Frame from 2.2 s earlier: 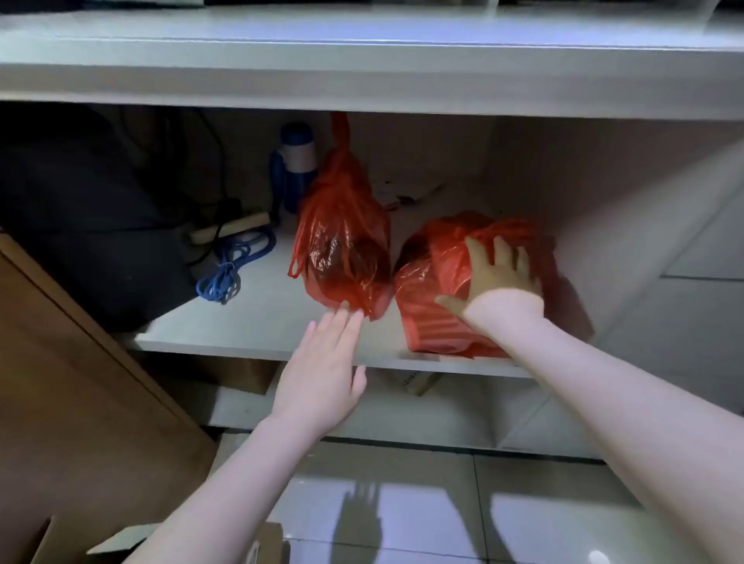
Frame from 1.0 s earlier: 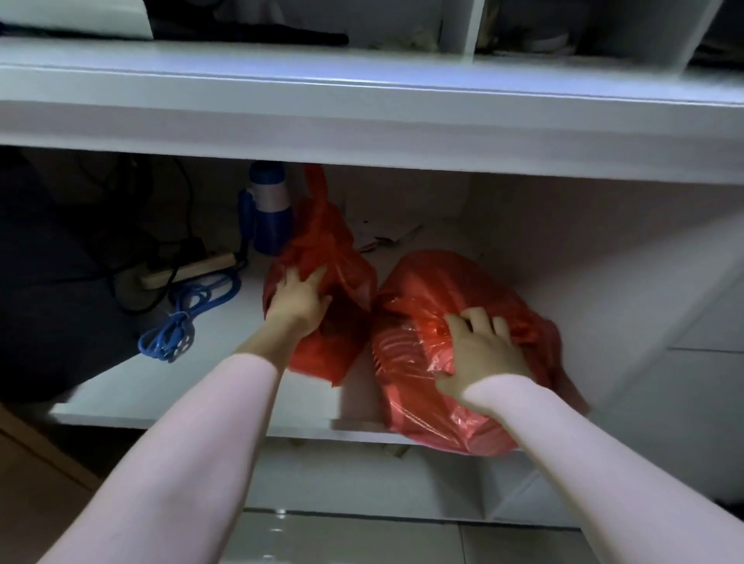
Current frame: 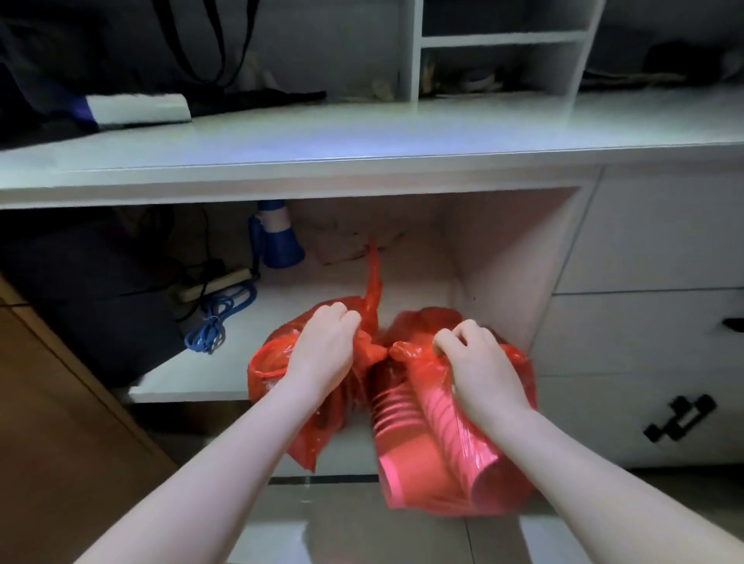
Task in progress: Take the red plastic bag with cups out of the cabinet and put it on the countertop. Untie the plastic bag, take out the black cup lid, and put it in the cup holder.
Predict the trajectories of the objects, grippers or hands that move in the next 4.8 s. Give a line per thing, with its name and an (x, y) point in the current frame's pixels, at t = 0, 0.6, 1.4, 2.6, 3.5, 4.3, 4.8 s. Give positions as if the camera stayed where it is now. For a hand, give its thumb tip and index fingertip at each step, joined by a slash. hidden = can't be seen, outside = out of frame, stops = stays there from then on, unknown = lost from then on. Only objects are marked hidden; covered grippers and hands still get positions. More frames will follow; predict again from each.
red plastic bag of lids: (312, 378) outside outside outside outside stops
red plastic bag of cups: (451, 416) (599, 527) outside (726, 54) outside (721, 53) (721, 40)
left hand: (354, 325)/(349, 337) (368, 380)/(373, 394) outside (596, 32)/outside outside outside outside
right hand: (459, 364)/(441, 348) (661, 407)/(610, 361) outside outside outside outside outside

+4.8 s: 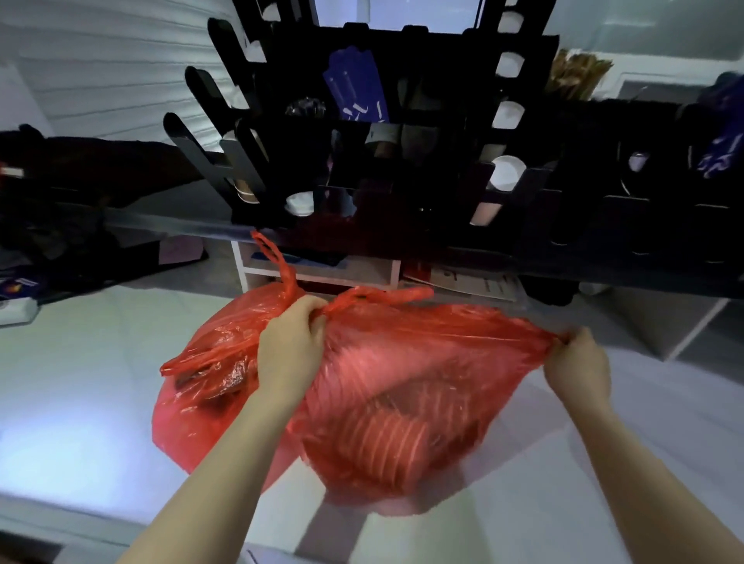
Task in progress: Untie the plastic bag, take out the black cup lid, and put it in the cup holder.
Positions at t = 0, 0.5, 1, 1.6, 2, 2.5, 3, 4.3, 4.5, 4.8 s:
red plastic bag of lids: (223, 384) (223, 384) (223, 384) (223, 384) (237, 376) (234, 403) (227, 381) (218, 369) (226, 363) (208, 357)
red plastic bag of cups: (407, 395) (470, 392) (538, 418) (528, 418) stops
left hand: (316, 314)/(326, 306) (395, 302)/(401, 293) (439, 348)/(487, 299) (385, 348)/(394, 304) (222, 333)/(239, 302) (259, 352)/(277, 313) (188, 292)/(198, 269) (153, 274)/(151, 269) (134, 296)/(166, 286) (162, 325)/(180, 288)
right hand: (563, 347)/(563, 346) (626, 373)/(623, 367) (533, 400)/(538, 363) (480, 363)/(474, 338) (339, 331)/(335, 317) (249, 375)/(263, 330) (305, 335)/(296, 330) (299, 340)/(294, 321) (309, 351)/(319, 326) (245, 277)/(242, 281)

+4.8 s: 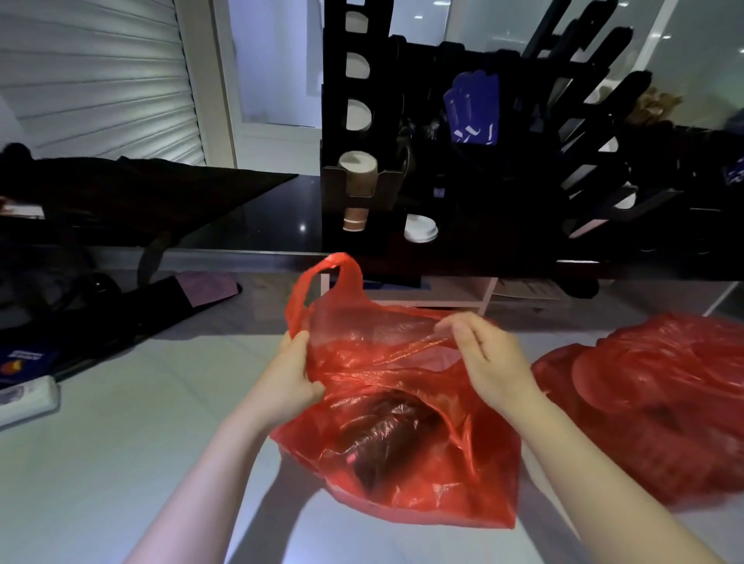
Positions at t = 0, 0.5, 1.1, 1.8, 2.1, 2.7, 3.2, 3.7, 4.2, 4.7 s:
red plastic bag of lids: (401, 413) (395, 427) (403, 437) (391, 440) (384, 448) (394, 453) (389, 456) (384, 437) stops
stack of black cup lids: (387, 436) (387, 436) (387, 436) (387, 436) (413, 418) (471, 439) (464, 453) (489, 437) (606, 379) outside
left hand: (315, 386)/(316, 337) (390, 350)/(404, 361) (322, 416)/(321, 362) (371, 520)/(397, 446) (366, 444)/(368, 442) (347, 512)/(365, 491) (375, 500)/(337, 530) (385, 461)/(355, 455) (465, 389)/(428, 349) (598, 342)/(586, 304)
right hand: (455, 321)/(435, 324) (423, 398)/(408, 394) (497, 443)/(496, 440) (455, 415)/(428, 365) (437, 428)/(420, 393) (415, 432)/(419, 406) (421, 444)/(419, 416) (429, 437)/(432, 406) (497, 382)/(507, 352) (640, 358)/(669, 325)

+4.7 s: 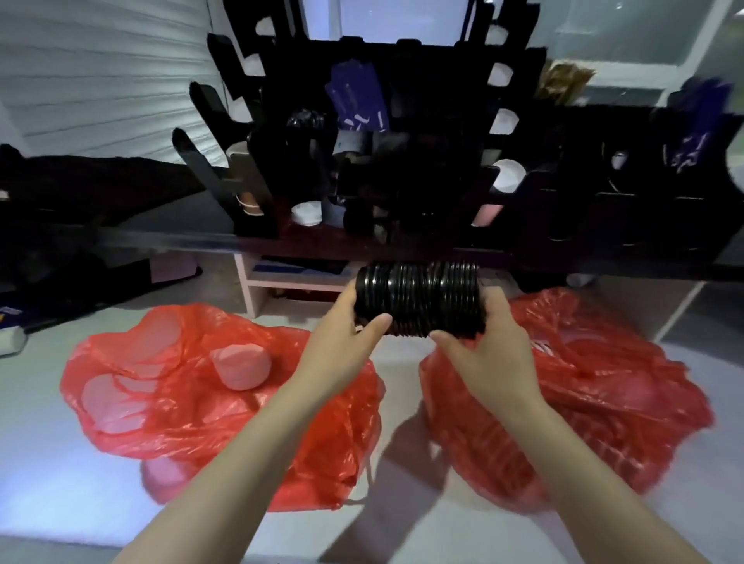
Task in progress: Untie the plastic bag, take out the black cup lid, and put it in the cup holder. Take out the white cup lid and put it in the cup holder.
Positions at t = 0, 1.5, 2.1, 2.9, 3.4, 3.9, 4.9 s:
stack of black cup lids: (420, 299) outside outside (729, 197) (723, 195) (723, 195) hidden
left hand: (387, 313)/(385, 277) (725, 157)/outside (716, 158)/outside (705, 193)/(726, 161) (731, 199)/outside (591, 264)/(602, 208) (182, 387)/(199, 358)
right hand: (432, 332)/(455, 299) (737, 198)/(742, 182) (704, 205)/(710, 202) (713, 251)/(702, 239) (733, 232)/(713, 223) (647, 235)/(637, 213) (274, 402)/(261, 385)

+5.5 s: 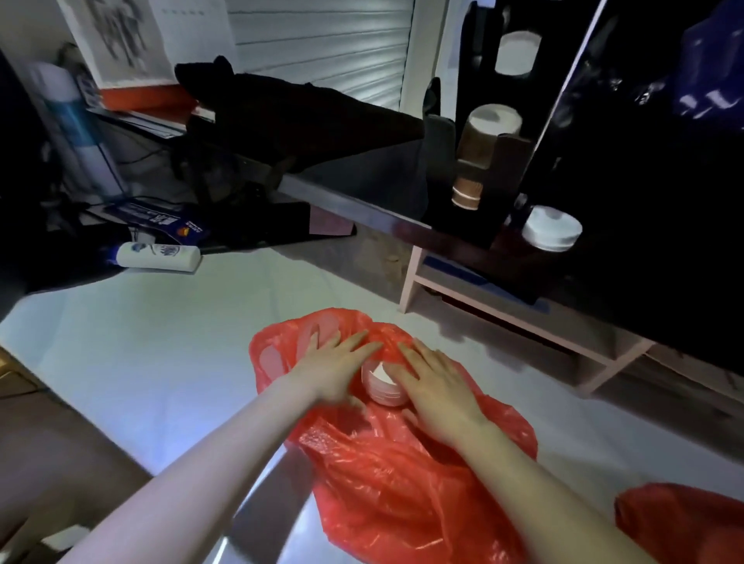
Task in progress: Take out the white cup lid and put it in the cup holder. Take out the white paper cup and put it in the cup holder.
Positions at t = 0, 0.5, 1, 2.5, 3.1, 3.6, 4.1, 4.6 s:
red plastic bag of lids: (389, 448) (382, 445) (387, 437) (361, 398) stops
red plastic bag of cups: (686, 526) (686, 526) (686, 526) (686, 526) (686, 526) (686, 526) (686, 526) outside
stack of white cup lids: (386, 381) (378, 357) (398, 326) (582, 152) (547, 205) (567, 201) stops
left hand: (365, 410)/(381, 335) (360, 370)/(355, 312) (335, 331)/(332, 312) (493, 232)/(490, 206) (464, 255)/(473, 234) (446, 275)/(467, 253) (634, 464)/(683, 398) outside
right hand: (401, 403)/(383, 355) (381, 384)/(384, 344) (417, 340)/(415, 311) (578, 197)/(627, 112) (543, 235)/(546, 177) (590, 209)/(605, 156) outside outside

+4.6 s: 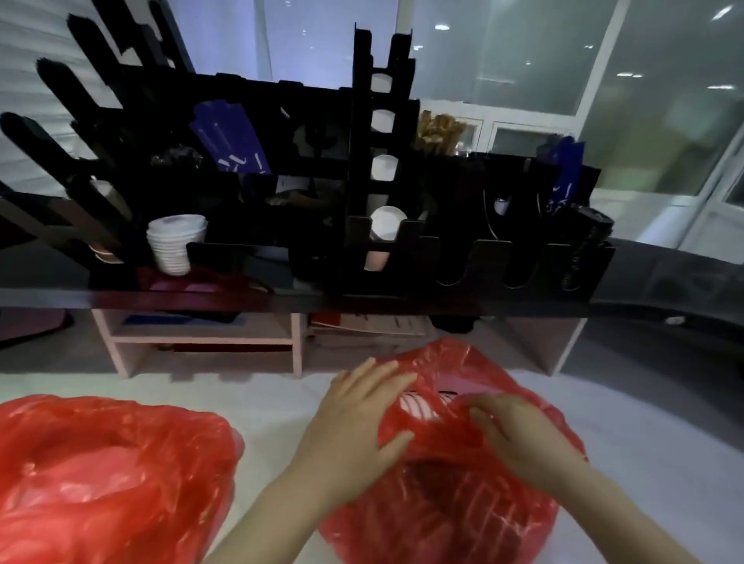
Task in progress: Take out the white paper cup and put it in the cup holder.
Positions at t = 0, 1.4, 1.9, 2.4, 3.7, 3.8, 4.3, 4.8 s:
red plastic bag of cups: (448, 465) (451, 445) (452, 440) (452, 450) (468, 467) stops
stack of white paper cups: (428, 406) (436, 410) (431, 418) (534, 364) (512, 374) (506, 372) (483, 380) (453, 351)
left hand: (415, 426)/(419, 363) (333, 417)/(347, 431) (334, 396)/(331, 432) (361, 430)/(353, 400) (431, 341)/(426, 337) (424, 342)/(419, 336) (394, 355)/(389, 353) (313, 337)/(304, 331)
right hand: (469, 406)/(452, 403) (437, 436)/(440, 410) (414, 452)/(402, 381) (502, 403)/(503, 326) (551, 466)/(556, 426) (557, 453)/(561, 413) (550, 452)/(540, 439) (556, 384)/(561, 377)

